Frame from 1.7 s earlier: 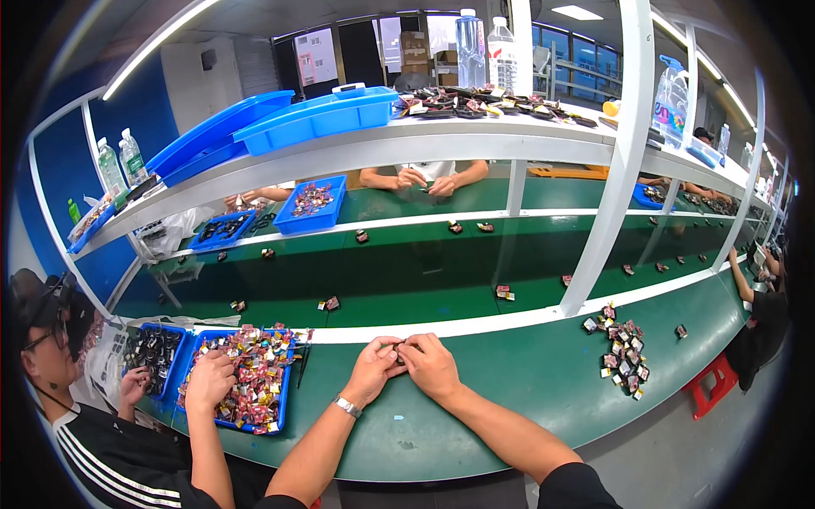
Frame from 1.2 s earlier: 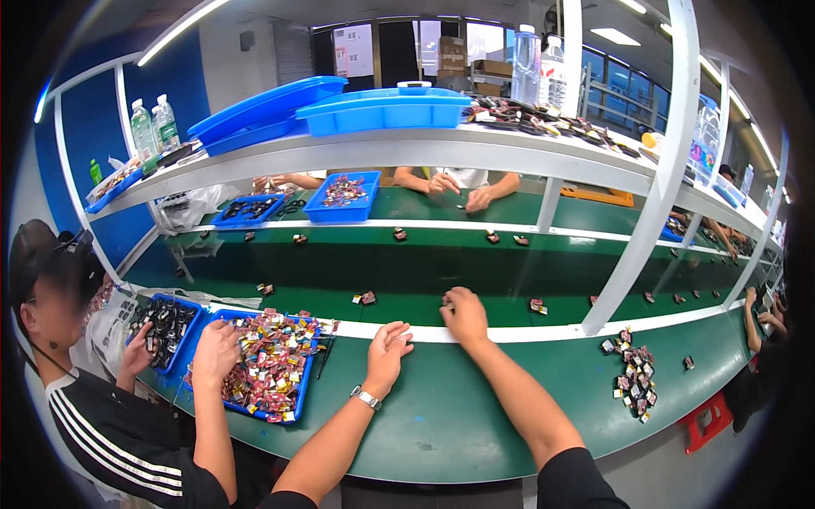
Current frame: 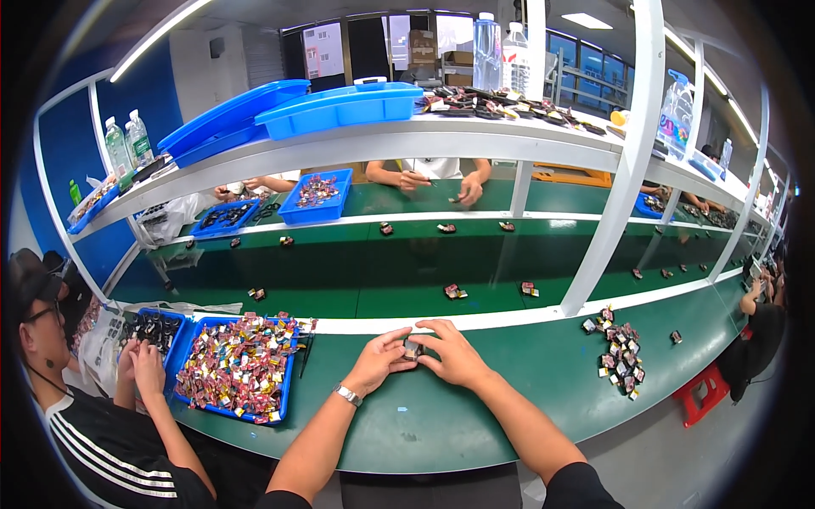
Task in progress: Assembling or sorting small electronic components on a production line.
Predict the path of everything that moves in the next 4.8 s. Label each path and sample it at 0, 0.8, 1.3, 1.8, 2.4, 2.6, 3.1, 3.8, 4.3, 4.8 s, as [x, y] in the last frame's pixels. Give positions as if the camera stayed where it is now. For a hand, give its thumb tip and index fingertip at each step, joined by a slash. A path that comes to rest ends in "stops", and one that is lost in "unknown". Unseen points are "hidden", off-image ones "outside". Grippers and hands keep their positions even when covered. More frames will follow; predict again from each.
black module with red circuit board: [411, 349] [413, 351] [416, 352] [415, 352] [413, 348] [411, 350] [413, 348] [431, 284] [467, 290] [467, 290]
black module with red circuit board: [257, 294] [257, 294] [257, 294] [257, 294] [257, 294] [257, 294] [257, 294] [257, 294] [301, 289] [409, 352]
left hand: [404, 348]/[412, 333] [406, 355]/[412, 344] [403, 351]/[409, 343] [404, 351]/[410, 344] [402, 351]/[408, 342] [399, 349]/[404, 339] [401, 349]/[405, 339] [382, 330]/[384, 322] [348, 324]/[344, 324] [410, 347]/[419, 339]
right hand: [422, 359]/[413, 339] [416, 364]/[414, 355] [413, 359]/[410, 354] [410, 359]/[407, 352] [408, 359]/[403, 351] [409, 355]/[407, 346] [412, 352]/[412, 346] [429, 294]/[431, 287] [313, 301]/[321, 284] [433, 364]/[417, 338]

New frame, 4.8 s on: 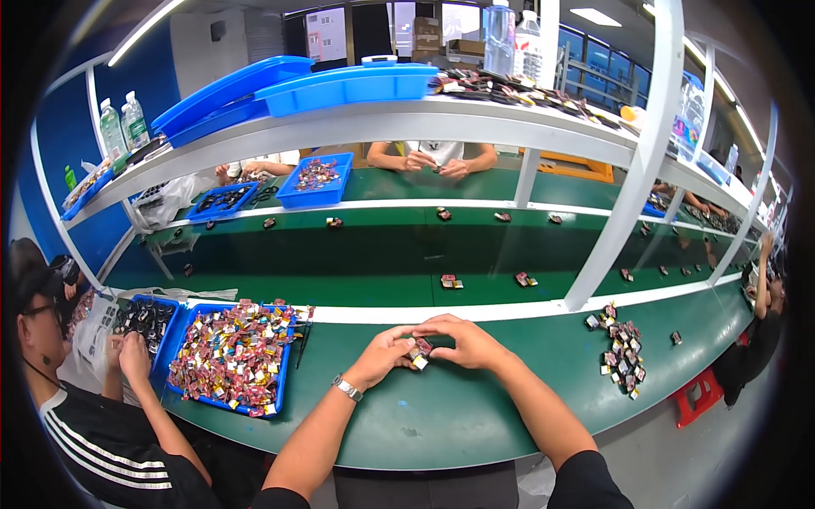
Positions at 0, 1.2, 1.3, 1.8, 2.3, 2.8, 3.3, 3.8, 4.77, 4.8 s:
black module with red circuit board: [419, 351] [446, 341] [446, 341] [441, 343] [435, 344] [432, 345] [434, 344] [432, 343] [419, 341] [419, 342]
right hand: [435, 357]/[419, 330] [418, 346]/[419, 345] [417, 346]/[417, 345] [415, 354]/[413, 348] [415, 351]/[414, 344] [413, 352]/[410, 345] [410, 352]/[405, 343] [417, 342]/[416, 335] [413, 349]/[413, 340] [413, 349]/[413, 340]

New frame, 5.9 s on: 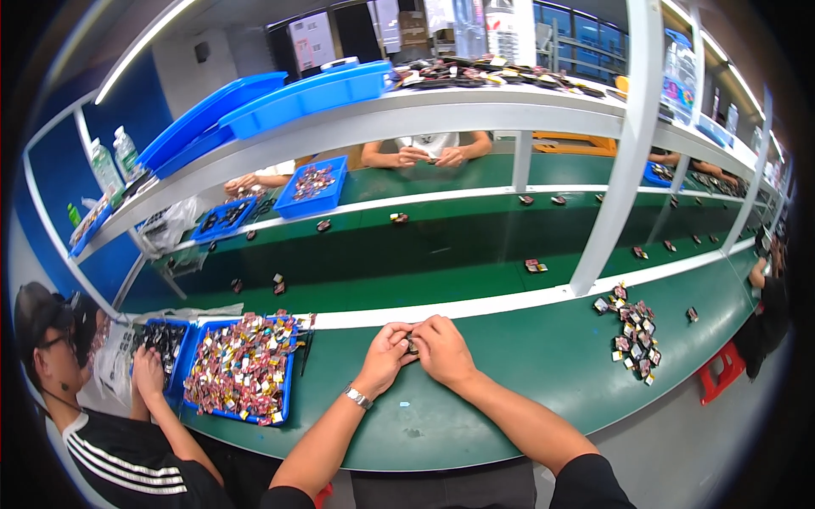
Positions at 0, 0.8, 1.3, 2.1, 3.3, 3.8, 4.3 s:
black module with red circuit board: [411, 344] [359, 341] [400, 334] [491, 273] stops
black module with red circuit board: [601, 305] [601, 305] [601, 305] [599, 292] [418, 350] [416, 351] [412, 346]
right hand: [417, 339]/[417, 333] [413, 339]/[408, 328] [408, 346]/[407, 329] [583, 302]/[589, 297] [439, 344]/[434, 323] [430, 368]/[424, 341] [429, 358]/[413, 346]

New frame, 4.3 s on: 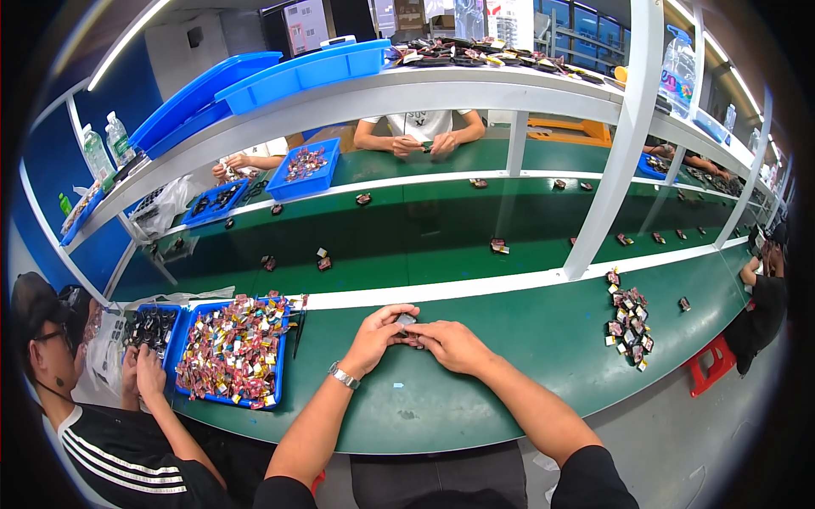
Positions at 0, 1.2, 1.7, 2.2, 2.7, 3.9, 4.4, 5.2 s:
left hand: [400, 323]/[412, 309] [412, 334]/[419, 315] [413, 336]/[419, 328] [413, 334]/[413, 332] [409, 328]/[414, 319] [401, 327]/[409, 315] [400, 323]/[407, 310] [411, 328]/[415, 316]
right hand: [423, 340]/[407, 327] [425, 330]/[424, 326] [424, 335]/[424, 330] [422, 341]/[421, 332] [423, 335]/[422, 330] [413, 338]/[408, 324] [419, 328]/[414, 317] [420, 325]/[422, 317]

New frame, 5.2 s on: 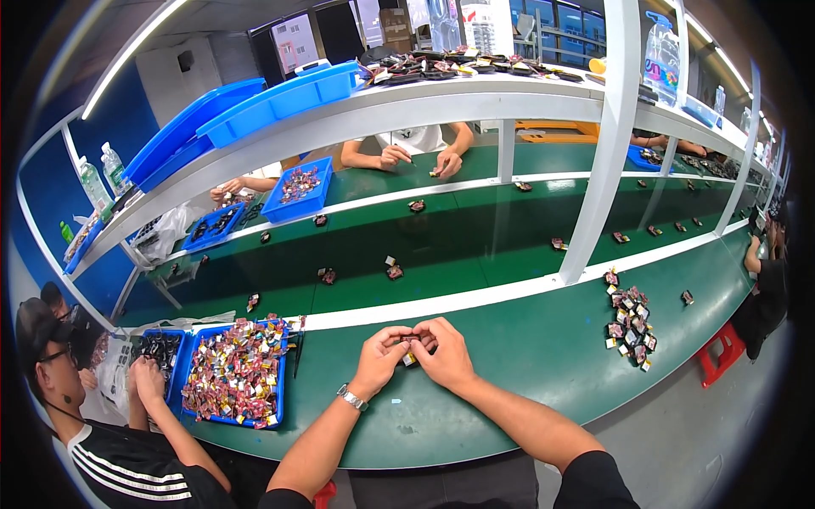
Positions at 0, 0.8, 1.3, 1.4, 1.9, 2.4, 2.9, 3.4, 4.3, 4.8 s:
black module with red circuit board: [559, 244] [559, 244] [559, 244] [559, 244] [559, 244] [580, 239] [611, 235] stops
black module with red circuit board: [411, 347] [483, 262] stops
black module with red circuit board: [393, 271] [393, 267] [553, 312] [579, 317] [563, 331] [561, 325] [592, 301] [436, 353] [370, 334] [373, 335]
left hand: [407, 344]/[411, 331] [386, 339]/[390, 327] [389, 337]/[391, 332] [426, 308]/[429, 307] [564, 252]/[556, 231] [562, 248]/[563, 231] [460, 293]/[461, 289] [400, 343]/[413, 344] [399, 342]/[406, 323] [400, 343]/[406, 324]
right hand: [415, 341]/[417, 333] [386, 279]/[408, 264] [487, 334]/[486, 303] [502, 348]/[495, 317] [497, 355]/[497, 342] [498, 347]/[501, 338] [511, 342]/[507, 318] [421, 371]/[409, 341] [415, 346]/[413, 336] [411, 346]/[409, 340]

